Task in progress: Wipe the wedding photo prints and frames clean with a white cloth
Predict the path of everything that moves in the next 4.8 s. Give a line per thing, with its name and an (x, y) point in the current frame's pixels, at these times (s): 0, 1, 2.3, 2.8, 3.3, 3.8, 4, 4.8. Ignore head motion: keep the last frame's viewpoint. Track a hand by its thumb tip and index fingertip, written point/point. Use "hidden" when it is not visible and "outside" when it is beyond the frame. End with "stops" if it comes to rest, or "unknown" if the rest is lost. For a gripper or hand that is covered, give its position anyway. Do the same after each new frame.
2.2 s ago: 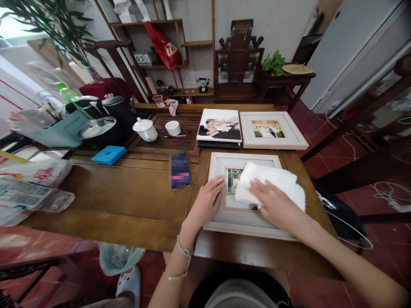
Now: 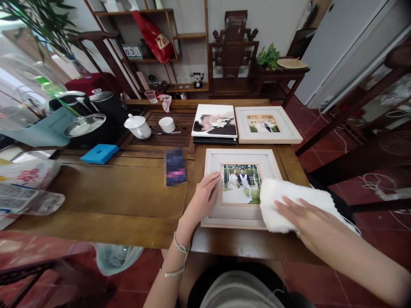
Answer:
white folded cloth: (297, 205) (285, 174) (285, 171) (274, 165) (281, 211) (274, 159) (268, 174) (249, 154)
right hand: (303, 223)/(272, 207) (290, 168)/(283, 164) (284, 191)/(264, 182) (269, 176)/(257, 161) (286, 228)/(255, 208) (260, 167)/(254, 152) (260, 192)/(246, 176) (236, 160)/(227, 149)

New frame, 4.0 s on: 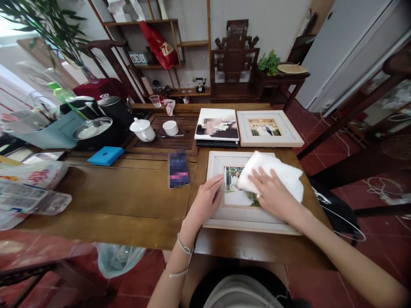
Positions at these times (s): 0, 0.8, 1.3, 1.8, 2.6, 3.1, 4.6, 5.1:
white folded cloth: (270, 177) (252, 157) (246, 172) (283, 223) (273, 217) (285, 216) (303, 219) (303, 219)
framed green garden wedding photo: (245, 187) (245, 187) (245, 187) (245, 187) (246, 188) (245, 191) (326, 146) (348, 154)
framed golden-toned wedding photo: (265, 127) (265, 127) (265, 127) (265, 127) (265, 127) (265, 127) (264, 126) (272, 112)
left hand: (221, 191)/(228, 179) (221, 191)/(228, 180) (207, 186)/(217, 183) (213, 184)/(209, 182) (216, 184)/(209, 175) (221, 193)/(215, 188) (256, 134)/(250, 136) (263, 115)/(257, 114)
right hand: (262, 194)/(248, 178) (238, 162)/(230, 151) (237, 185)/(226, 172) (302, 245)/(258, 230) (301, 239)/(257, 229) (308, 242)/(270, 232) (383, 188)/(383, 176) (410, 203)/(404, 189)

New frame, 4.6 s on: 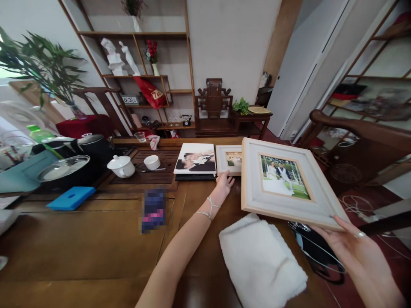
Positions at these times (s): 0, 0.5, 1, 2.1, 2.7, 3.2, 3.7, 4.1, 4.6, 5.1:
white folded cloth: (260, 261) (260, 261) (260, 261) (260, 261) (273, 249) (252, 227) (250, 228) (252, 237) (258, 211) (238, 187)
framed green garden wedding photo: (284, 178) (302, 185) (277, 175) hidden (238, 159) stops
framed golden-toned wedding photo: (236, 159) (241, 148) (206, 116) (210, 218) (209, 217) (216, 217) (214, 216) (216, 223) stops
left hand: (230, 167)/(226, 168) (233, 152)/(228, 151) (181, 135)/(175, 128) (170, 262)/(170, 247) (176, 255)/(175, 244) (192, 257)/(188, 246) (186, 222)/(186, 200) (184, 232)/(194, 210) (189, 228)/(194, 208) (187, 224)/(193, 207)
right hand: (331, 215)/(329, 203) (356, 228)/(349, 214) (319, 203)/(316, 194) unknown

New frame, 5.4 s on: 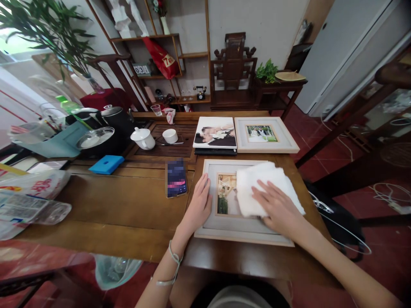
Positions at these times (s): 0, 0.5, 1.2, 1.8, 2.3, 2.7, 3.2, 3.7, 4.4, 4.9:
white folded cloth: (266, 190) (268, 168) (268, 166) (273, 191) (239, 210) (236, 212) (288, 222) (258, 198) (268, 218) (229, 155)
right hand: (268, 213)/(250, 199) (264, 180)/(254, 165) (265, 181)/(253, 166) (284, 211)/(257, 193) (236, 233)/(216, 211) (224, 227)/(212, 206) (287, 246)/(260, 220) (252, 215)/(238, 196) (263, 241)/(240, 218) (233, 171)/(215, 159)

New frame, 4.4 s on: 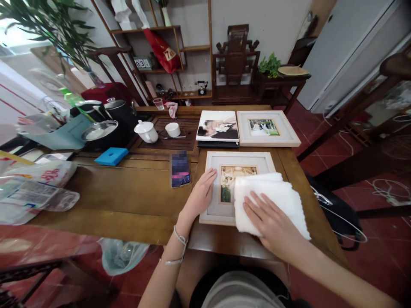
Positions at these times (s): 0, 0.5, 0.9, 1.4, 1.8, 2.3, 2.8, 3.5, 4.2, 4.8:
white folded cloth: (270, 204) (233, 145) (236, 158) (277, 175) (269, 182) (262, 185) (264, 160) (275, 205) (276, 223) (255, 172)
right hand: (264, 226)/(243, 205) (236, 161)/(218, 149) (239, 170)/(223, 163) (277, 191)/(259, 180) (259, 196)/(248, 181) (260, 206)/(240, 190) (255, 174)/(243, 158) (279, 222)/(252, 211) (275, 245)/(246, 220) (245, 187)/(231, 170)

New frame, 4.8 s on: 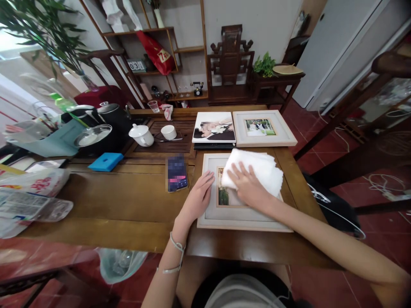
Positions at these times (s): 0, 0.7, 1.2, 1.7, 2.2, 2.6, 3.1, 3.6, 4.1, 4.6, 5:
white folded cloth: (253, 174) (252, 213) (236, 212) (238, 174) (248, 183) (220, 158) (266, 157) (264, 196) (261, 173) (269, 173) (267, 183)
right hand: (243, 189)/(229, 172) (239, 232)/(224, 211) (225, 229)/(210, 213) (234, 192)/(218, 180) (256, 185)/(234, 179) (220, 168)/(205, 164) (263, 170)/(250, 164) (263, 214)/(242, 198) (254, 191)/(236, 176) (269, 189)/(247, 173) (263, 204)/(245, 185)

